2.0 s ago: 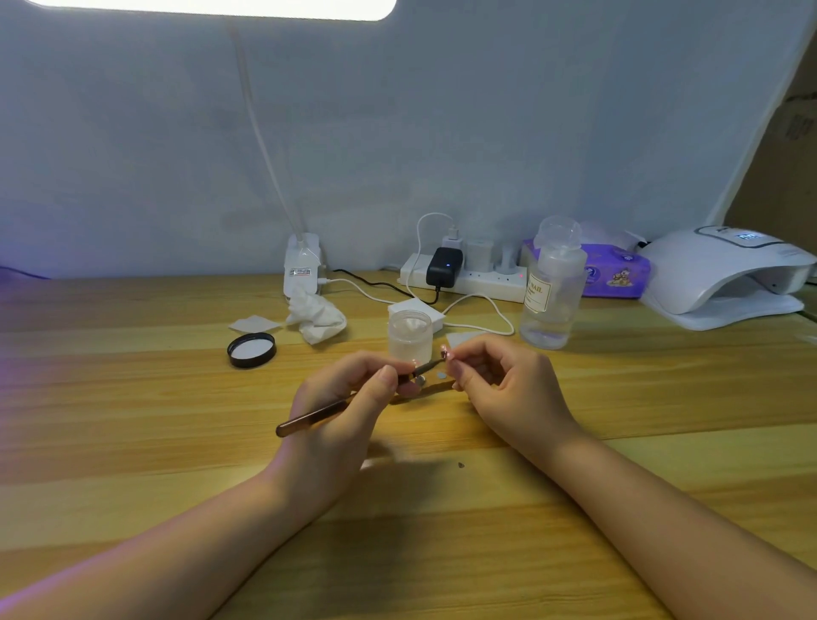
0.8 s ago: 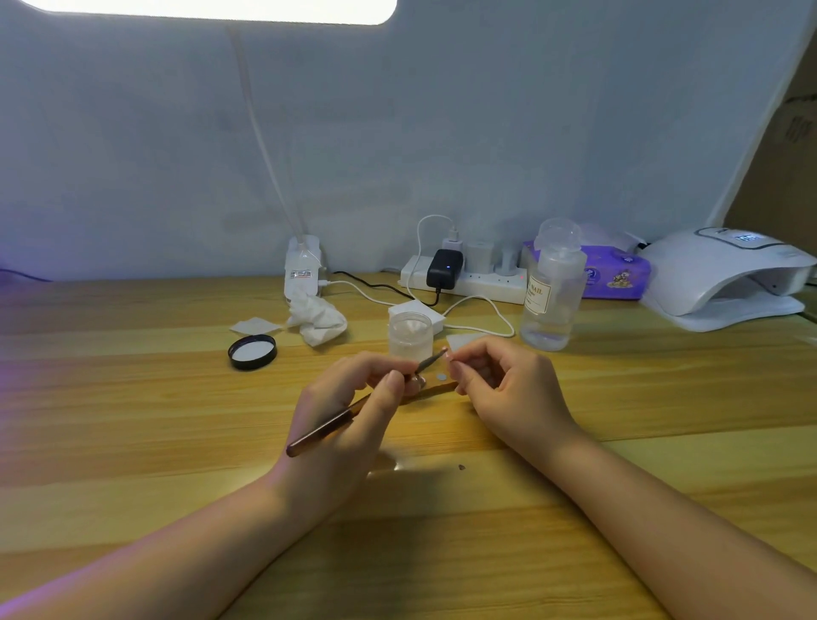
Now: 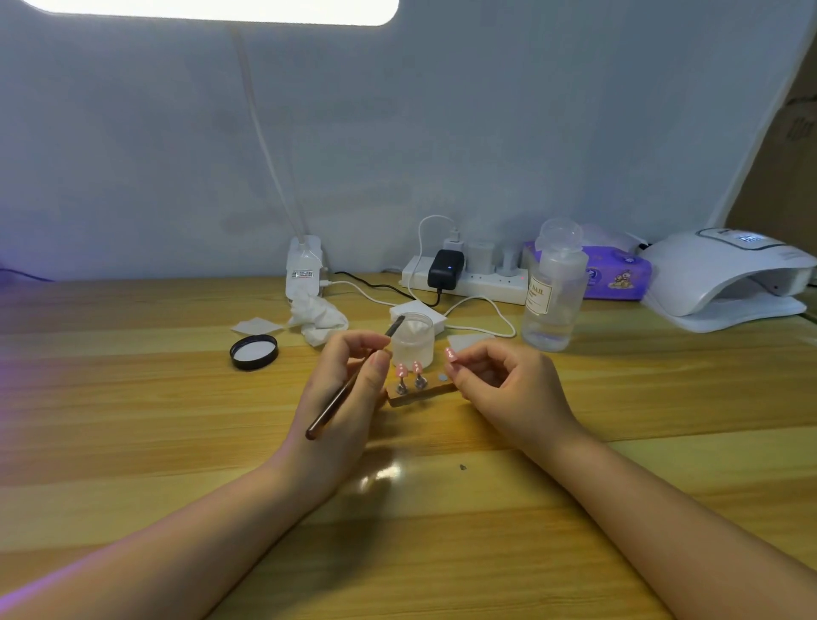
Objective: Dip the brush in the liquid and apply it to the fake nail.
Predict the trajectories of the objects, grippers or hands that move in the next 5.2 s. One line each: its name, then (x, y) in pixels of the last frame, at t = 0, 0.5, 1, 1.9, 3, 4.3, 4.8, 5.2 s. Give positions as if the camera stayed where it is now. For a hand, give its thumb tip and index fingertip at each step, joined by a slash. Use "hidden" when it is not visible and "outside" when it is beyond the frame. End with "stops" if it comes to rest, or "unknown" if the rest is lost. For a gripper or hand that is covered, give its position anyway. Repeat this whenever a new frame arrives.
brown-handled nail brush: (355, 377) (360, 384) (366, 385) (374, 394) (369, 267) (379, 262) (366, 314) (388, 392)
left hand: (388, 357)/(393, 340) (393, 370)/(401, 352) (402, 371)/(406, 352) (412, 382)/(420, 364) (388, 270)/(393, 286) (394, 261)/(396, 280) (398, 305)/(401, 306) (428, 372)/(430, 367)
right hand: (448, 367)/(448, 366) (445, 372)/(449, 382) (443, 369)/(447, 379) (471, 368)/(466, 371) (468, 357)/(469, 361) (465, 356)/(455, 354) stops

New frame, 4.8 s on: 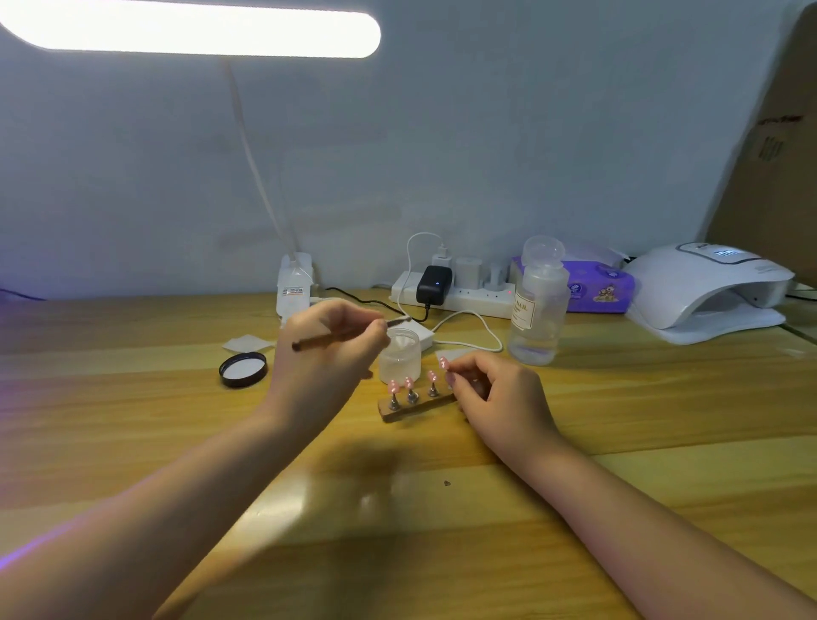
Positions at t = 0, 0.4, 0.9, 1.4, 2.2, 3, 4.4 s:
brown-handled nail brush: (351, 332) (372, 410) (374, 414) (367, 420) (361, 402) stops
left hand: (383, 323)/(386, 325) (411, 390)/(414, 385) (410, 397)/(416, 397) (408, 399)/(417, 406) (399, 383)/(405, 391) stops

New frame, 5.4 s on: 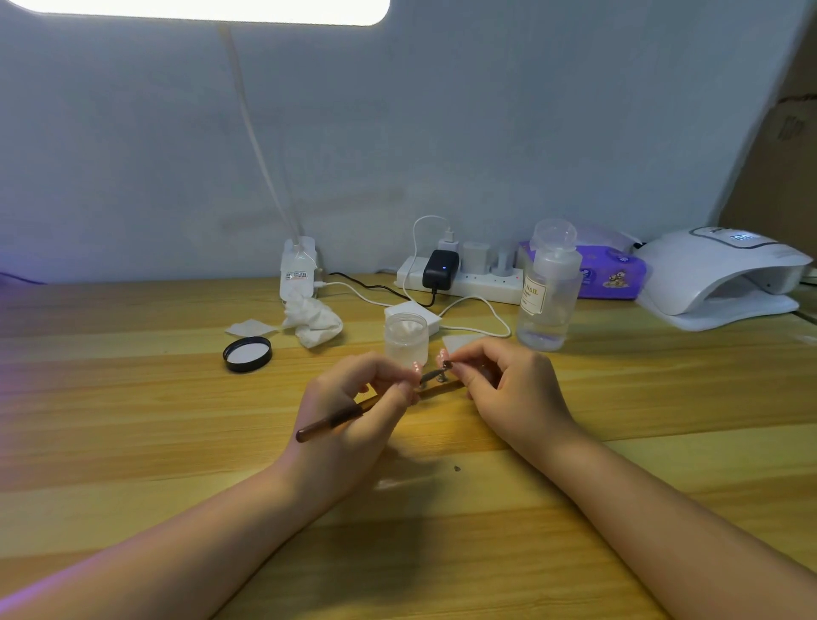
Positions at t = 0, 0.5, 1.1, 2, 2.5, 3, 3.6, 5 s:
brown-handled nail brush: (371, 403) (367, 397) (368, 385) (365, 393) (364, 396) (366, 399) (362, 390) (360, 391)
pink fake nail on metal peg: (440, 366) (440, 366) (440, 366) (440, 366) (440, 366) (440, 366) (440, 366) (422, 368)
pink fake nail on metal peg: (446, 355) (449, 353) (447, 352) (448, 352) (446, 354) (446, 354) (460, 347) (443, 364)
left hand: (411, 384)/(423, 382) (405, 376)/(417, 383) (404, 363)/(414, 362) (403, 369)/(414, 372) (400, 371)/(414, 375) (403, 374)/(416, 376) (399, 363)/(410, 361) (395, 362)/(410, 359)
right hand: (454, 365)/(445, 356) (457, 363)/(448, 356) (453, 365)/(444, 357) (455, 363)/(447, 354) (455, 363)/(447, 357) (456, 362)/(448, 355) (460, 356)/(457, 358) (454, 367)/(463, 354)

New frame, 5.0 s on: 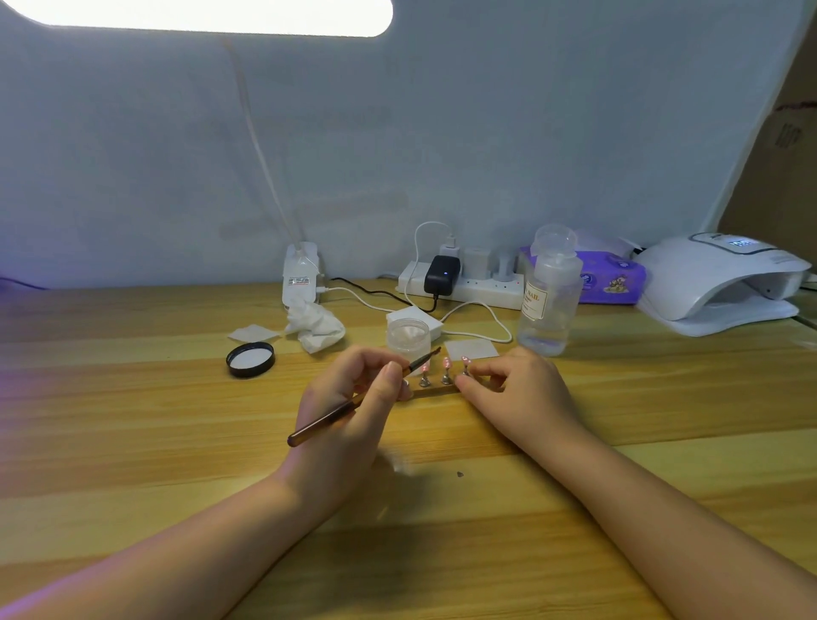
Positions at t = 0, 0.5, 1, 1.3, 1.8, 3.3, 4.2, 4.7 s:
brown-handled nail brush: (364, 396) (368, 398) (370, 397) (383, 400) (380, 412) (387, 406) (389, 408) (386, 412)
pink fake nail on metal peg: (467, 366) (467, 366) (463, 358) (457, 355) stops
left hand: (398, 368)/(413, 365) (400, 370)/(415, 368) (406, 374)/(417, 370) (420, 377)/(432, 364) (417, 386)/(428, 394) (419, 387)/(432, 372) (421, 391)/(435, 378) (418, 395)/(434, 387)

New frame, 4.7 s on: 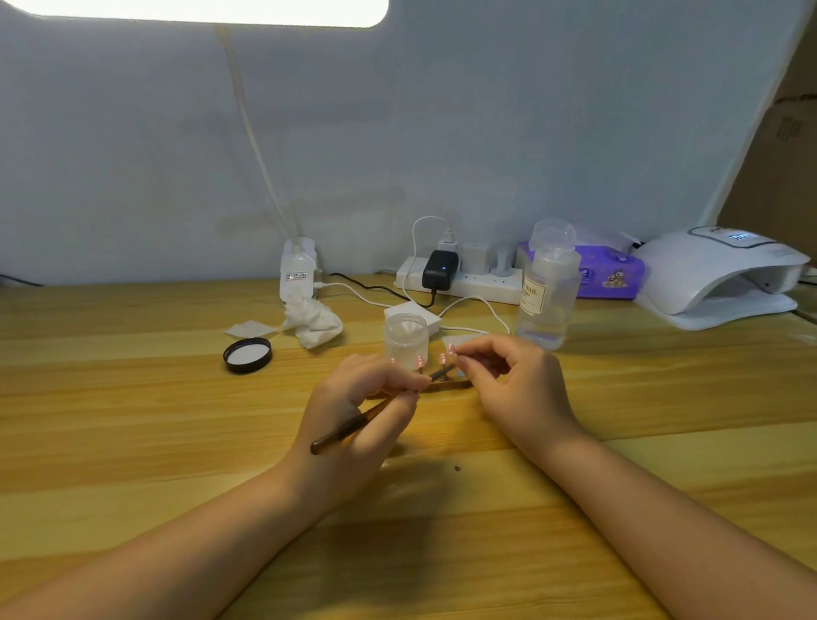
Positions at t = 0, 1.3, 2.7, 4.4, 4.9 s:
brown-handled nail brush: (383, 407) (317, 279) (365, 263) (390, 402) (390, 403)
left hand: (416, 390)/(431, 381) (354, 273)/(364, 287) (381, 259)/(386, 278) (420, 386)/(427, 373) (433, 383)/(445, 363)

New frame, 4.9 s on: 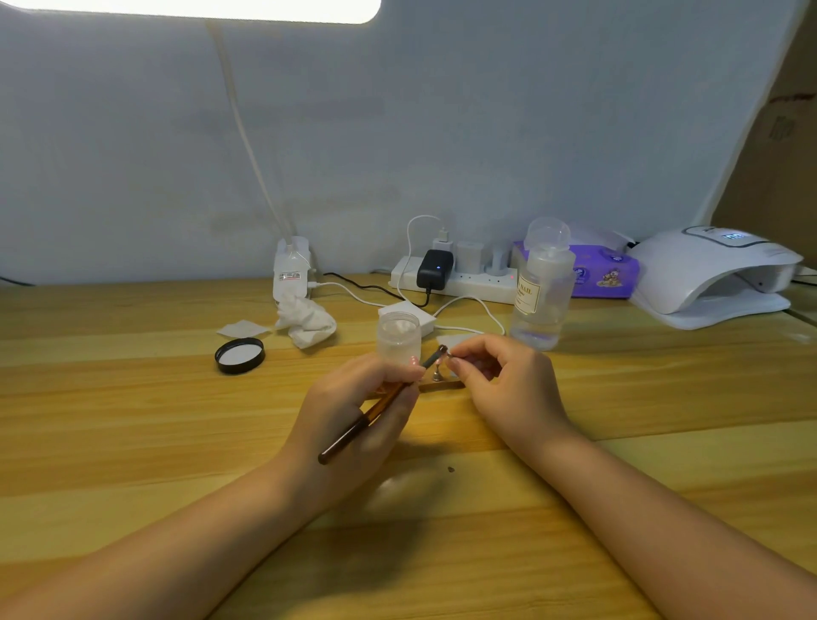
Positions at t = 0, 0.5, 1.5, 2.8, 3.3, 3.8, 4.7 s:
brown-handled nail brush: (383, 404) (382, 409) (370, 393) (376, 397) (380, 401) stops
left hand: (426, 383)/(438, 363) (417, 374)/(423, 367) (405, 375)/(416, 354) (415, 374)/(417, 357) (416, 387)/(424, 369) (417, 380)/(425, 365) (412, 388)/(425, 374)

